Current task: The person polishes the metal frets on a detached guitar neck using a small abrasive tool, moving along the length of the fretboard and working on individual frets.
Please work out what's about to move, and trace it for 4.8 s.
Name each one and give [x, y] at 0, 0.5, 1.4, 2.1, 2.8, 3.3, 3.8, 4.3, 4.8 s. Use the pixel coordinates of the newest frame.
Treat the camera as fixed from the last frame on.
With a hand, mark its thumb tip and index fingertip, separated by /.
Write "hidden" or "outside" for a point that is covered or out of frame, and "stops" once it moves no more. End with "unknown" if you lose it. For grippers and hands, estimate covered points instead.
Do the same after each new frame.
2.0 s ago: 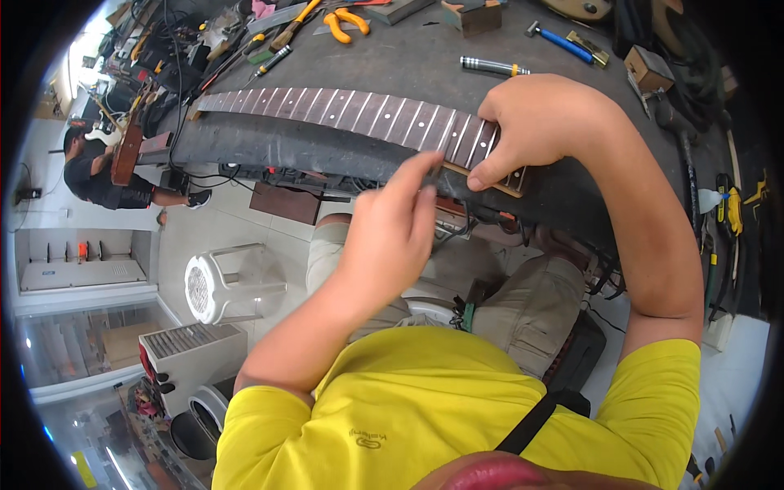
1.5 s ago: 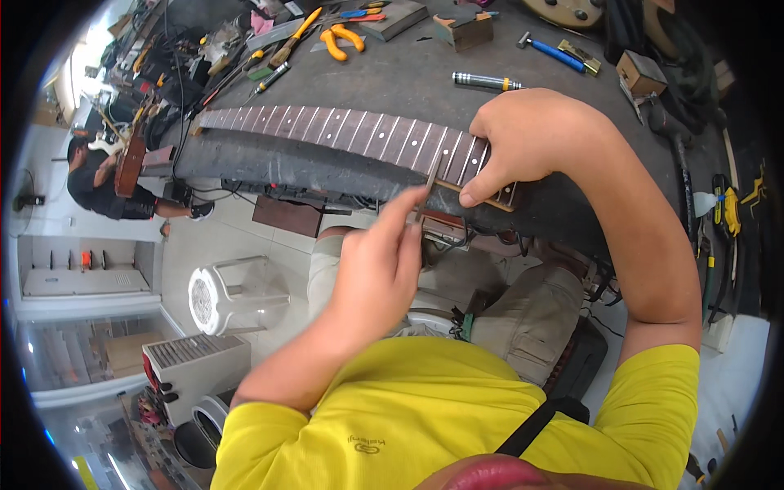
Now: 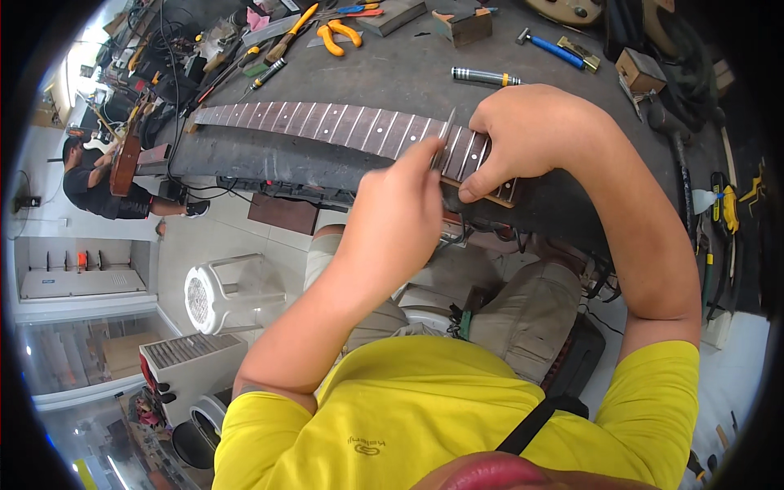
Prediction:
small metal fret file: [442, 141] [432, 167] [445, 139] [428, 187] [433, 173] [443, 138] [431, 172] [445, 130] [437, 171]
left hand: [429, 171]/[438, 138] [422, 197]/[430, 165] [429, 173]/[441, 135] [410, 229]/[420, 188] [422, 206]/[433, 169] [429, 168]/[440, 136] [421, 198]/[429, 167] [430, 158]/[439, 130] [420, 208]/[432, 172]

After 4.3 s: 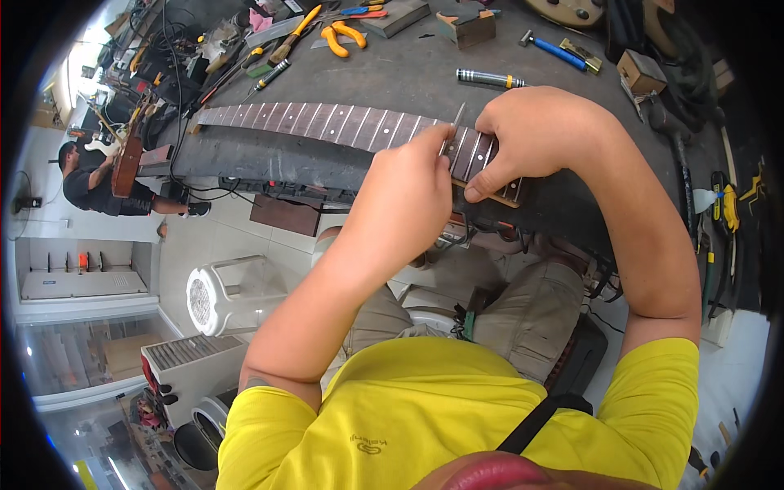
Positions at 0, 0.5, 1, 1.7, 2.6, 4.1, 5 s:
small metal fret file: [452, 132] [444, 173] [426, 202] [433, 195] [453, 163] [449, 178] [445, 170]
left hand: [437, 159]/[446, 132] [428, 208]/[440, 174] [414, 229]/[428, 192] [420, 232]/[429, 196] [440, 197]/[450, 160] [435, 217]/[447, 179] [424, 203]/[438, 166]

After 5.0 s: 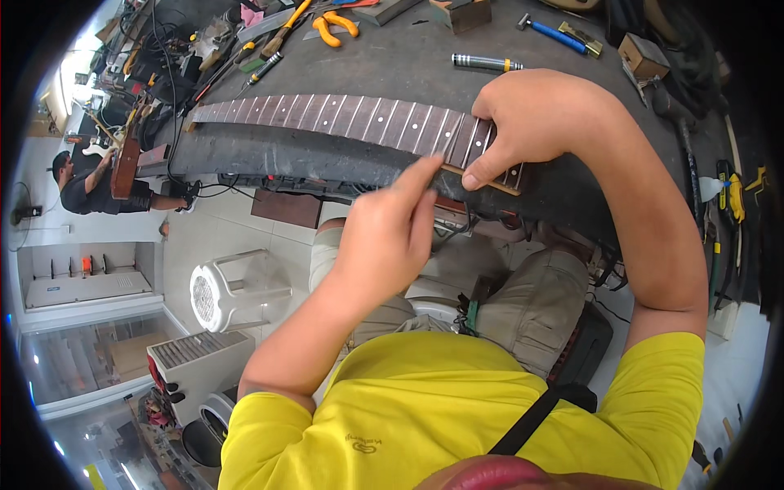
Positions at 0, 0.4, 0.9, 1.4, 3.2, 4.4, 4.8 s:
small metal fret file: [443, 157] [449, 150] [440, 173] [448, 139] [458, 121] [448, 134] [448, 140]
left hand: [423, 191]/[436, 154] [427, 190]/[440, 150] [423, 214]/[434, 176] [429, 171]/[439, 136] [440, 158]/[448, 127] [423, 178]/[436, 142] [429, 188]/[438, 149]

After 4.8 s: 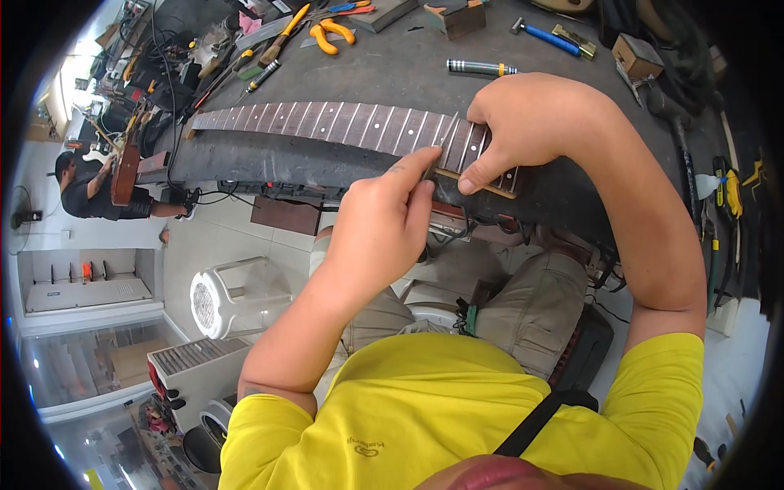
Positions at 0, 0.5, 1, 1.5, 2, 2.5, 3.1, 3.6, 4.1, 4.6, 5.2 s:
small metal fret file: [441, 147] [439, 166] [439, 149] [422, 196] [420, 201] [437, 160] [430, 163] [442, 134] [424, 187] [418, 201] [417, 210]
left hand: [423, 196]/[431, 156] [426, 191]/[434, 157] [423, 186]/[430, 150] [411, 233]/[413, 199] [410, 225]/[417, 190] [417, 204]/[426, 171] [417, 198]/[424, 162] [431, 171]/[439, 140] [419, 209]/[423, 183] [407, 226]/[414, 190] [402, 246]/[411, 211]

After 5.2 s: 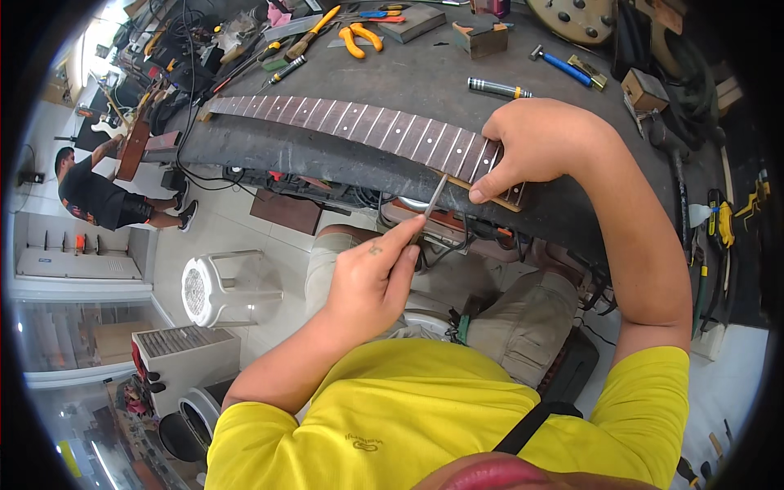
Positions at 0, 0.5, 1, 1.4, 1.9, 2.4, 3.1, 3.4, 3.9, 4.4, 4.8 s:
small metal fret file: [428, 213] [426, 217] [436, 194] [449, 165] [438, 192] [443, 169] [438, 191] [432, 205] [414, 217] [345, 105] [361, 106]
left hand: [409, 247]/[422, 213] [419, 237]/[426, 207] [425, 224]/[436, 194] [432, 200]/[441, 171] [429, 217]/[438, 185] [430, 204]/[440, 173] [425, 219]/[436, 188] [424, 226]/[430, 197] [400, 244]/[408, 212] [340, 118]/[346, 96] [353, 121]/[360, 98]

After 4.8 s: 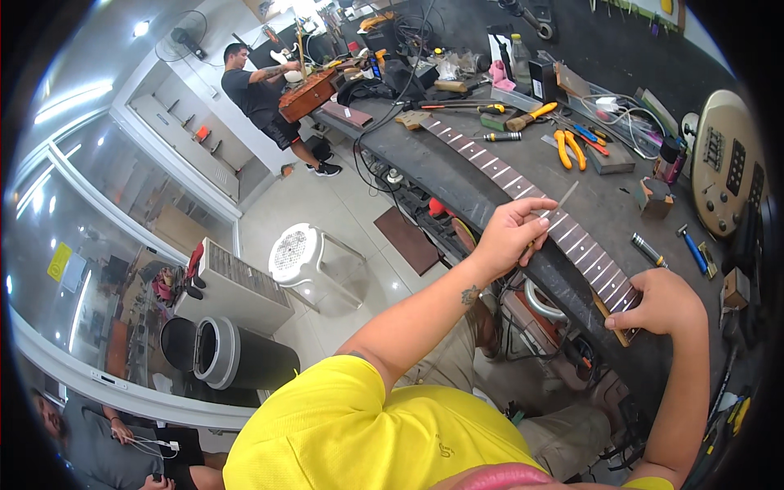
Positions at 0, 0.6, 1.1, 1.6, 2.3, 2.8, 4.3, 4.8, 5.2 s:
small metal fret file: [555, 211] [556, 213] [555, 214] [556, 214] [542, 205] [576, 286] [607, 276] [590, 296] [606, 276]
left hand: [546, 219]/[556, 203] [544, 217]/[557, 203] [542, 216]/[556, 203] [545, 219]/[557, 203] [537, 222]/[543, 198] [555, 305]/[570, 283] [588, 293]/[600, 278] [581, 304]/[592, 289] [587, 294]/[599, 278]
right hand: [613, 326]/[635, 305] [613, 326]/[636, 306] [613, 326]/[636, 307] [612, 327]/[635, 306] [604, 317]/[633, 299] [596, 310]/[629, 294] [602, 321]/[631, 306] stops

